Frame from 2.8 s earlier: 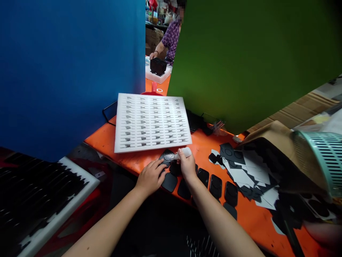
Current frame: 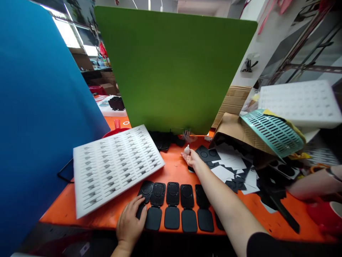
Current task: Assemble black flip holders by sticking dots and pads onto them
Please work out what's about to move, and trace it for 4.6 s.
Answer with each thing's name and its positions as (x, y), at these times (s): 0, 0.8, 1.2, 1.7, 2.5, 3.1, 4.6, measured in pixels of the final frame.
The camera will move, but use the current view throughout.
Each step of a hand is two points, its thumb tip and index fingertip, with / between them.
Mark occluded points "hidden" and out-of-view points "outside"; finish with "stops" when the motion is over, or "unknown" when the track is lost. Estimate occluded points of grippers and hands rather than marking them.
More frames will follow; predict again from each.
left hand: (146, 207)/(144, 199) (145, 207)/(143, 199) (140, 204)/(140, 197) (141, 173)/(142, 174) (141, 172)/(144, 171) (148, 208)/(153, 202) (141, 186)/(144, 182)

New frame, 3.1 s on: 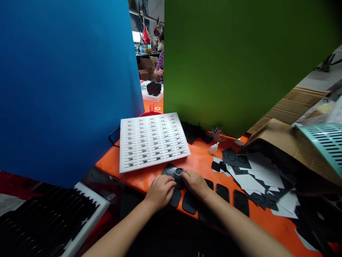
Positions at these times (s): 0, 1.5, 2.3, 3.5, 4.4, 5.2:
left hand: (173, 185)/(177, 182) (170, 165)/(172, 162) (161, 176)/(166, 173) (166, 181)/(169, 173) (193, 206)/(195, 190) (197, 206)/(197, 188)
right hand: (184, 178)/(181, 177) (183, 154)/(183, 154) (175, 174)/(174, 175) (180, 154)/(178, 152) (197, 174)/(195, 174) (197, 173)/(196, 173)

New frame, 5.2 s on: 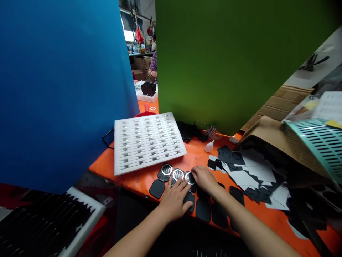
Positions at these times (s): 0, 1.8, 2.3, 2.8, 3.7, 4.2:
white slotted foam tray: (148, 141) hidden (156, 173) (150, 186) (154, 137) (154, 137)
right hand: (193, 171)/(192, 171) (234, 163)/(236, 146) (212, 198)/(193, 188) (197, 180)/(188, 170) (179, 133)/(178, 134) (159, 150)/(159, 151)

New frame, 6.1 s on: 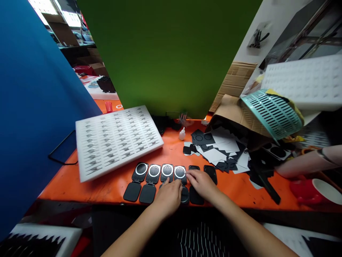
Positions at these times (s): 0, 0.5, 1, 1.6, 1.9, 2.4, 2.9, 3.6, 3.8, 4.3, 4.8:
black pad sheet with white backing: hidden hidden hidden hidden hidden hidden hidden hidden hidden (214, 156) (218, 172)
left hand: (182, 186)/(183, 188) (192, 189)/(195, 181) (199, 195)/(199, 183) (128, 156)/(128, 156) (126, 156)/(125, 158) (155, 171)/(154, 172) (214, 198)/(216, 184) (216, 194)/(216, 181) (216, 193)/(215, 181) (218, 191)/(216, 176) (211, 171)/(211, 164)
right hand: (187, 175)/(183, 174) (201, 169)/(198, 170) (197, 166)/(196, 166) (212, 177)/(210, 170) (209, 182)/(206, 174) (198, 190)/(193, 181) (219, 166)/(214, 166) (216, 165)/(212, 166) (214, 166)/(210, 165) (211, 160)/(210, 157) (232, 162)/(224, 161)

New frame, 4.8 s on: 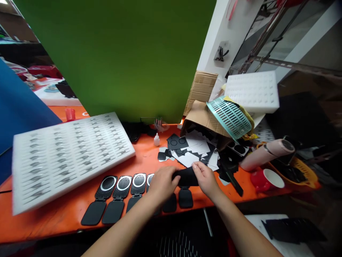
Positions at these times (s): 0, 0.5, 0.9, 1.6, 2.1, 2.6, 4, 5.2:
black pad sheet with white backing: (186, 177) (177, 209) (181, 225) (196, 215) (194, 210) (194, 209) (194, 210) (169, 187)
black adhesive pad with circle: hidden hidden hidden (194, 181) (187, 175) (184, 178) (184, 178) (182, 176)
left hand: (179, 177)/(180, 170) (178, 199)/(181, 195) (181, 213)/(185, 209) (195, 213)/(195, 210) (191, 206)/(193, 204) (191, 206)/(192, 205) (191, 206)/(192, 204) (176, 190)/(179, 191)
right hand: (197, 166)/(192, 166) (183, 196)/(179, 201) (187, 212)/(184, 211) (202, 185)/(199, 174) (192, 177)/(194, 176) (189, 178)/(190, 178) (188, 178)/(188, 178) (179, 195)/(176, 191)

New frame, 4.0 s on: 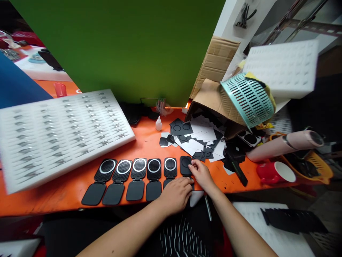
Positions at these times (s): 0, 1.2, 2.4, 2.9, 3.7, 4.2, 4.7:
black pad sheet with white backing: (195, 197) (170, 176) (186, 236) (188, 199) stops
black adhesive pad with circle: hidden hidden (176, 214) (171, 166) stops
left hand: (192, 193)/(194, 191) (178, 180)/(181, 180) (175, 231)/(183, 224) (180, 203)/(184, 200) (177, 200)/(180, 202) stops
right hand: (190, 165)/(190, 165) (181, 184)/(177, 180) (187, 195)/(188, 195) (177, 169)/(180, 170) (174, 170)/(176, 172) stops

